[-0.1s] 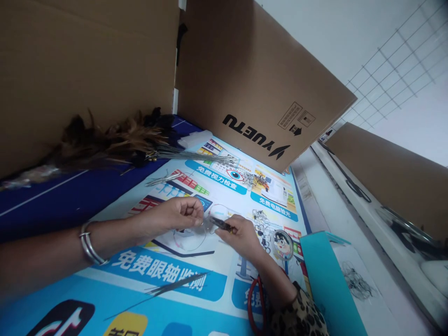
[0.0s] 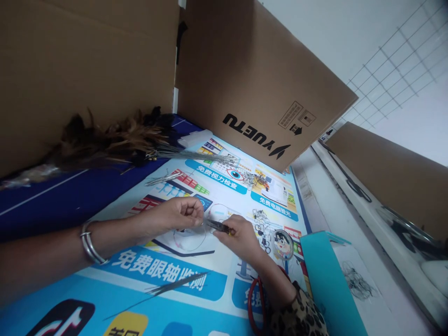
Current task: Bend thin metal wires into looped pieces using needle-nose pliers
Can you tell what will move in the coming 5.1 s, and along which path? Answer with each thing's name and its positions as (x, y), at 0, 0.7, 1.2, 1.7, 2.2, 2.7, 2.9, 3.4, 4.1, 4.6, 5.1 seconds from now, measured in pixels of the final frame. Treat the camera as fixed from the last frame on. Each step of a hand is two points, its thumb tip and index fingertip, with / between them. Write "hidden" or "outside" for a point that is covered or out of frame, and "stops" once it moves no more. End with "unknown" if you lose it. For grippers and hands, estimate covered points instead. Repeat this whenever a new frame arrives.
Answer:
left hand: (204, 221)/(199, 219) (202, 224)/(199, 222) (203, 218)/(198, 217) (204, 222)/(199, 218) (205, 223)/(200, 219) (204, 223)/(201, 219) (204, 224)/(201, 219) (202, 223)/(199, 220) (204, 220)/(199, 220) (203, 217)/(205, 204) (203, 222)/(201, 223)

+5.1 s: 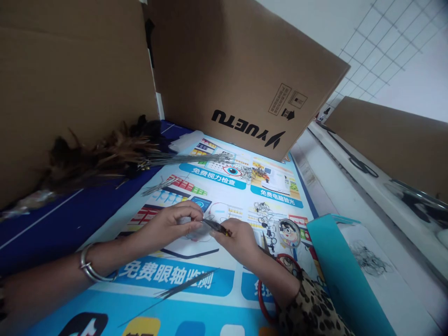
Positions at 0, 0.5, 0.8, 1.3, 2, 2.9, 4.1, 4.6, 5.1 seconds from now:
needle-nose pliers with yellow-black handles: (220, 228) (219, 228) (220, 227) (225, 223) (224, 225) (223, 227) (207, 247) (228, 224) (225, 228)
thin metal wire bent into a loop: (194, 230) (193, 230) (194, 230) (199, 228) (195, 240) (196, 238) (199, 241) (201, 238) (200, 245)
left hand: (202, 222)/(201, 224) (201, 223)/(201, 225) (200, 222)/(200, 224) (199, 223)/(199, 226) (201, 226)/(197, 232) (201, 226)/(196, 233) (203, 227)/(197, 235) (202, 228)/(202, 235) (205, 234)/(205, 241)
right hand: (212, 233)/(223, 240) (212, 233)/(222, 238) (214, 232)/(224, 235) (225, 224)/(226, 225) (227, 224)/(227, 224) (226, 227)/(227, 231) (213, 239)/(206, 235) (215, 229)/(218, 231) (212, 231)/(216, 236)

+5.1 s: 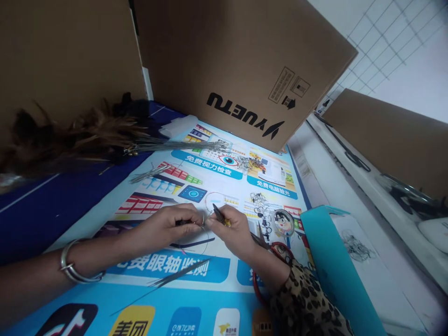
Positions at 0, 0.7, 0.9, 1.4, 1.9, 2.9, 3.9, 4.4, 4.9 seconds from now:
left hand: (201, 224)/(201, 230) (200, 227)/(202, 230) (199, 226)/(203, 229) (197, 220)/(194, 226) (197, 216)/(193, 223) (199, 226)/(193, 233) (197, 220)/(196, 223) stops
right hand: (208, 220)/(212, 225) (207, 222)/(212, 226) (208, 221)/(213, 226) (210, 222)/(219, 227) (211, 222)/(223, 228) (208, 224)/(223, 231) (216, 224)/(212, 221) (219, 219)/(220, 220) (213, 224)/(218, 227)

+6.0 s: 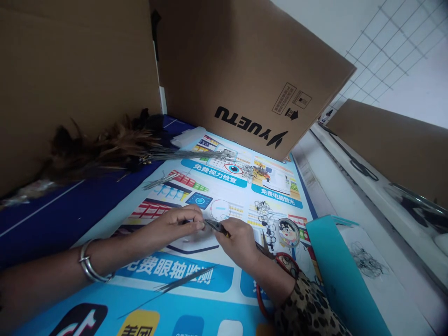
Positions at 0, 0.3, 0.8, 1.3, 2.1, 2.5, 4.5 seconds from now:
left hand: (205, 223)/(202, 232) (203, 224)/(199, 235) (203, 225)/(196, 236) stops
right hand: (217, 231)/(219, 234) (215, 233)/(218, 235) (213, 236)/(217, 236) (219, 230)/(220, 233) (212, 241)/(223, 246) (215, 237)/(223, 241) (213, 239)/(221, 245)

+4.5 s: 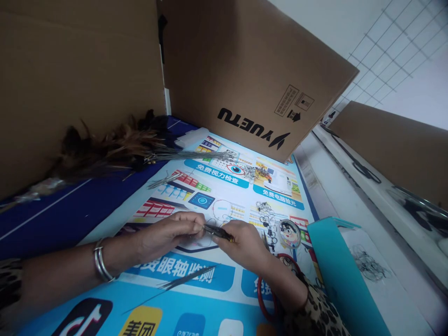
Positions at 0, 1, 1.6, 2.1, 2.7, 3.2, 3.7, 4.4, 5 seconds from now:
left hand: (200, 227)/(198, 237) (204, 229)/(200, 238) (206, 231)/(202, 240) (205, 230)/(200, 239) (208, 234)/(196, 245) (204, 233)/(197, 242) (204, 228)/(197, 239) stops
right hand: (214, 239)/(223, 245) (222, 240)/(227, 240) (215, 246)/(229, 250) (215, 247)/(230, 250) (221, 240)/(227, 242) (212, 232)/(216, 226) (215, 234)/(220, 228) (223, 234)/(226, 230) (223, 235)/(226, 231)

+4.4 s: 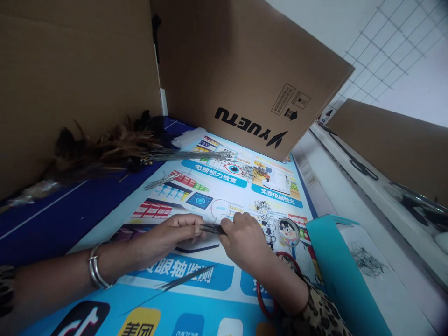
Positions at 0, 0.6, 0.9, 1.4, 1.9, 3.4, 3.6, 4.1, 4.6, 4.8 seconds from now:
needle-nose pliers with yellow-black handles: (218, 230) (218, 230) (219, 229) (223, 227) (222, 229) (227, 228) (234, 223) (213, 246) (214, 248) (225, 240)
right hand: (221, 233)/(225, 229) (222, 234)/(225, 230) (213, 235)/(221, 238) (216, 233)/(227, 236) (220, 234)/(228, 236) (229, 233)/(228, 233) (238, 228)/(237, 227) (217, 235)/(212, 227) (213, 234)/(211, 233) (212, 233)/(212, 233)

